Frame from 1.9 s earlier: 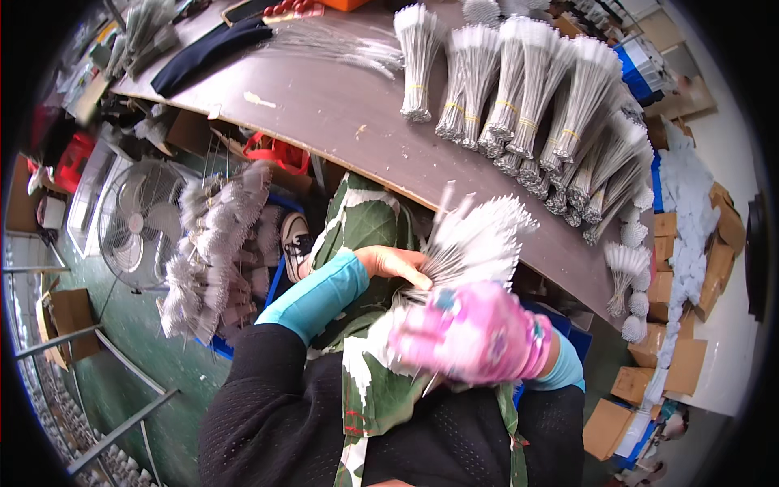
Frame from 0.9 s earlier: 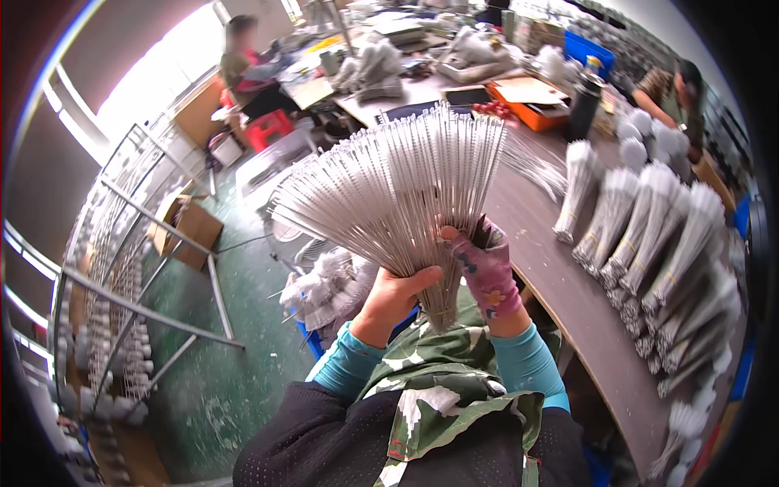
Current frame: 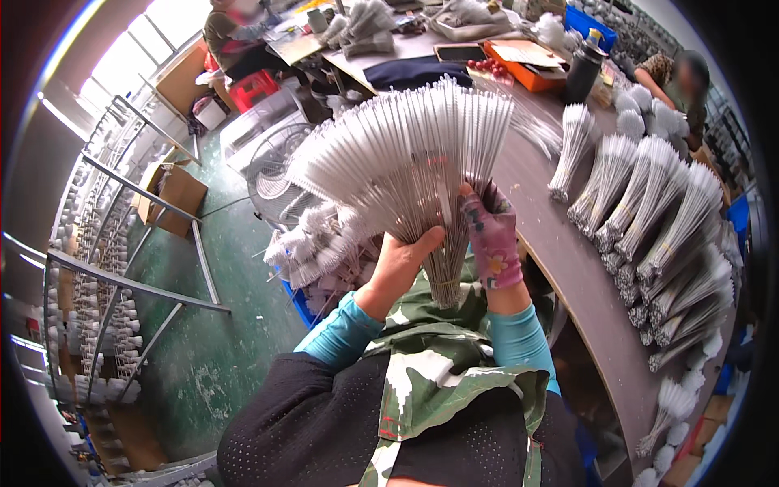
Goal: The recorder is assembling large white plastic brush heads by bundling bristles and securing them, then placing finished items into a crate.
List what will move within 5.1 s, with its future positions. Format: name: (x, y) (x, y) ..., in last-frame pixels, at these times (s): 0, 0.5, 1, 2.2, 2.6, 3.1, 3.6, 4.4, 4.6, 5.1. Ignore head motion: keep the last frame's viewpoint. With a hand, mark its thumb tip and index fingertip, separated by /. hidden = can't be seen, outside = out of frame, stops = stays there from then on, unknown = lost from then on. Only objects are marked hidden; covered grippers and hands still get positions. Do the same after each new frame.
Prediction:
bundle of white wire brushes: (420, 183) (380, 115) (441, 162) (492, 196) (505, 208) (610, 226) (589, 229) (540, 281) (522, 291) (539, 295)
small blue-handled snips: hidden (466, 267) (480, 253) hidden hidden hidden hidden hidden hidden hidden
left hand: (439, 226)/(436, 204) (419, 157)/(411, 134) (462, 214)/(459, 185) (472, 225)/(486, 213) (474, 218)/(479, 204) (578, 276)/(598, 241) (575, 284)/(593, 256) (527, 303)/(529, 275) (527, 306)/(530, 281) (526, 316)/(531, 287)
right hand: (463, 181)/(458, 170) (488, 225)/(467, 224) (495, 219)/(483, 200) (497, 219)/(506, 198) (513, 231)/(527, 214) (567, 265)/(600, 246) (580, 280)/(606, 258) (587, 208)/(588, 196) (537, 216)/(547, 198) (566, 241)/(570, 227)

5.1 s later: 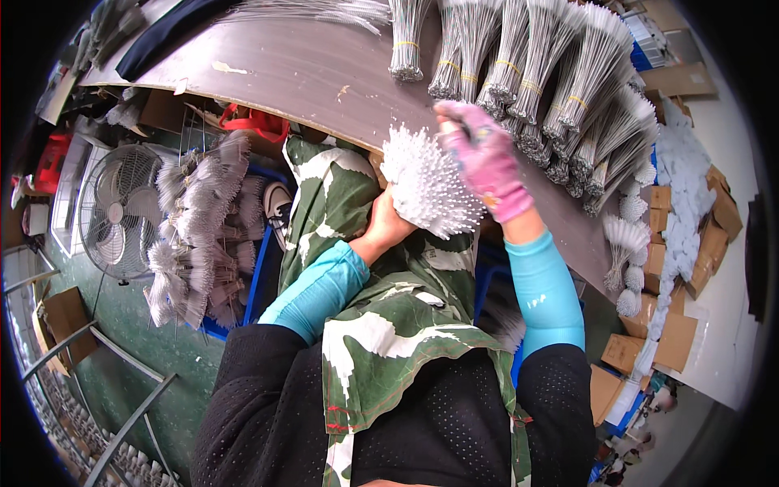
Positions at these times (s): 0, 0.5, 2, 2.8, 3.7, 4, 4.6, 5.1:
bundle of white wire brushes: (428, 185) (422, 197) (428, 192) (431, 203) stops
small blue-handled snips: hidden (486, 211) (429, 247) (456, 273) (494, 243) (499, 239) (499, 240) (503, 233)
left hand: (426, 214)/(416, 180) (404, 192)/(415, 183) (406, 193)/(415, 188) (421, 203)/(424, 192) (417, 203)/(424, 195) (408, 196)/(417, 195) (417, 204)/(422, 201) (414, 200)/(420, 189)
right hand: (444, 131)/(443, 109) (500, 212)/(492, 191) (437, 245)/(433, 253) (470, 267)/(453, 272) (505, 225)/(481, 246) (509, 221)/(486, 240) (511, 225)/(485, 243) (515, 218)/(492, 236)

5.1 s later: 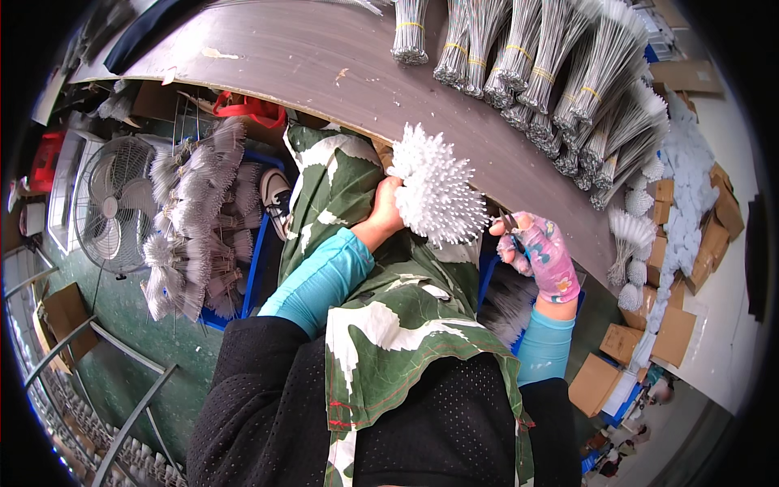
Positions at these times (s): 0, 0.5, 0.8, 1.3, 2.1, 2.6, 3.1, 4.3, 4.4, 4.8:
bundle of white wire brushes: (436, 186) (440, 188) (441, 190) (442, 192) (440, 187) (446, 187) (440, 183) (425, 182) (424, 180) (414, 178)
small blue-handled snips: (511, 228) (499, 201) (477, 179) (470, 173) (485, 186) (481, 179) (511, 190) (485, 224) (484, 223) (475, 217)
left hand: (418, 189)/(424, 177) (409, 175)/(421, 167) (412, 177)/(416, 167) (420, 183)/(408, 165) (401, 169)/(418, 163) (424, 188)/(419, 170) (420, 186)/(424, 173) (422, 198)/(425, 183) (422, 197)/(426, 182) (413, 194)/(419, 179)
right hand: (524, 213)/(499, 230) (510, 189)/(495, 210) (479, 174)/(480, 203) (473, 170)/(480, 198) (490, 185)/(498, 197) (487, 185)/(495, 185) (518, 185)/(510, 205) (465, 233)/(466, 217) (463, 232)/(464, 217) (448, 237)/(456, 203)

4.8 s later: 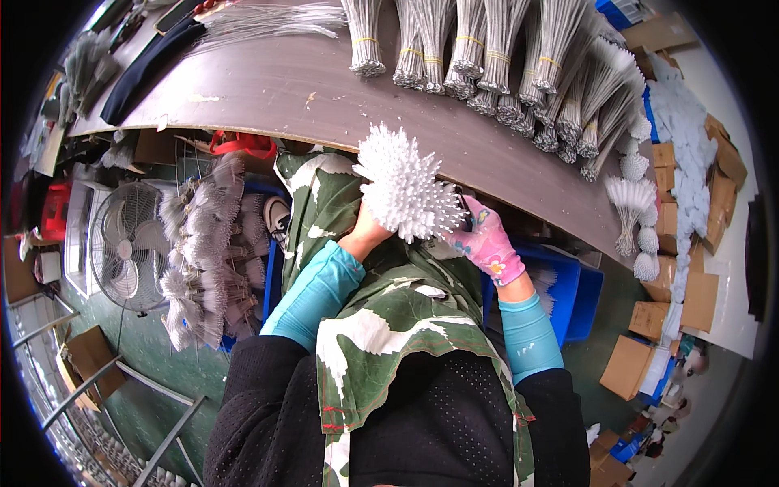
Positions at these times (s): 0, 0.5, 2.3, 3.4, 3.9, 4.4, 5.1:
bundle of white wire brushes: (407, 185) (468, 172) (521, 379) stops
small blue-handled snips: (465, 212) hidden hidden (514, 285) (504, 276) (496, 276) (491, 271)
left hand: (408, 200)/(412, 185) (432, 243)/(435, 214) (423, 205)/(434, 184) (383, 180)/(384, 168) (382, 188)/(383, 176) unknown
right hand: (441, 234)/(445, 202) (435, 256)/(447, 186) (499, 353)/(494, 351) (512, 293)/(511, 289) (501, 283)/(501, 279) (493, 283)/(495, 276) (490, 278)/(490, 273)

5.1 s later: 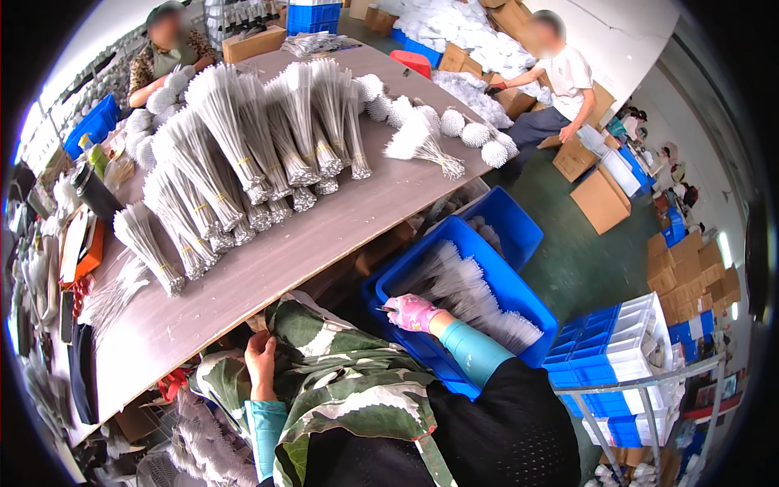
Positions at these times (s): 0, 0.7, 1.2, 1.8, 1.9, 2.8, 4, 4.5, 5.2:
bundle of white wire brushes: (229, 131) (229, 131) (229, 131) (229, 133) (230, 116) (199, 350) (259, 336) (270, 328) (266, 329)
small blue-handled snips: (386, 309) (366, 218) (349, 141) (272, 118) (260, 115) hidden (297, 324) (284, 302) (263, 279)
left hand: (271, 339)/(265, 331) (280, 341)/(272, 336) (286, 344)/(280, 338) (291, 345)/(283, 339) (293, 345)/(285, 339) (232, 348)/(213, 332) (294, 339)/(267, 316) (294, 334)/(272, 323) (300, 340)/(276, 318)
right hand: (389, 314)/(388, 309) (287, 205)/(283, 205) (332, 150)/(332, 147) (236, 157)/(258, 136) (241, 136)/(251, 127) (279, 348)/(257, 314) (300, 343)/(276, 309) (278, 298)/(289, 307) (261, 287)/(266, 293)

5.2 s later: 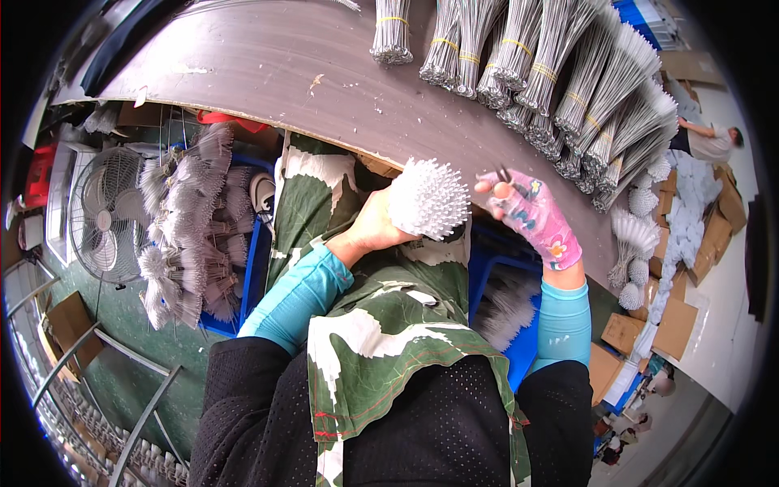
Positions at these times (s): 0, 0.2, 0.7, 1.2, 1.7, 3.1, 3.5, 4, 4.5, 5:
bundle of white wire brushes: (428, 200) (427, 200) (428, 204) (407, 187) (415, 189) (430, 218) (428, 216) (430, 216) (421, 221) (421, 222)
small blue-handled snips: (504, 180) (497, 160) (455, 144) (426, 62) outside (492, 198) (512, 214) (487, 226) (463, 262) (461, 259)
single white wire brush: hidden hidden hidden (452, 75) outside hidden hidden hidden hidden hidden
left hand: (425, 230)/(429, 188) (421, 235)/(427, 195) (415, 241)/(423, 204) (406, 234)/(409, 190) (410, 230)/(410, 169) (424, 252)/(434, 215) (421, 254)/(431, 212) (417, 252)/(427, 219) (414, 225)/(408, 192) (413, 225)/(406, 195)
right hand: (498, 185)/(483, 187) (476, 167)/(470, 158) (445, 162)/(436, 158) (520, 38)/(511, 37) outside (476, 196)/(463, 182) (519, 215)/(489, 211) (490, 239)/(484, 225) (472, 259)/(457, 273) (467, 256)/(455, 271)

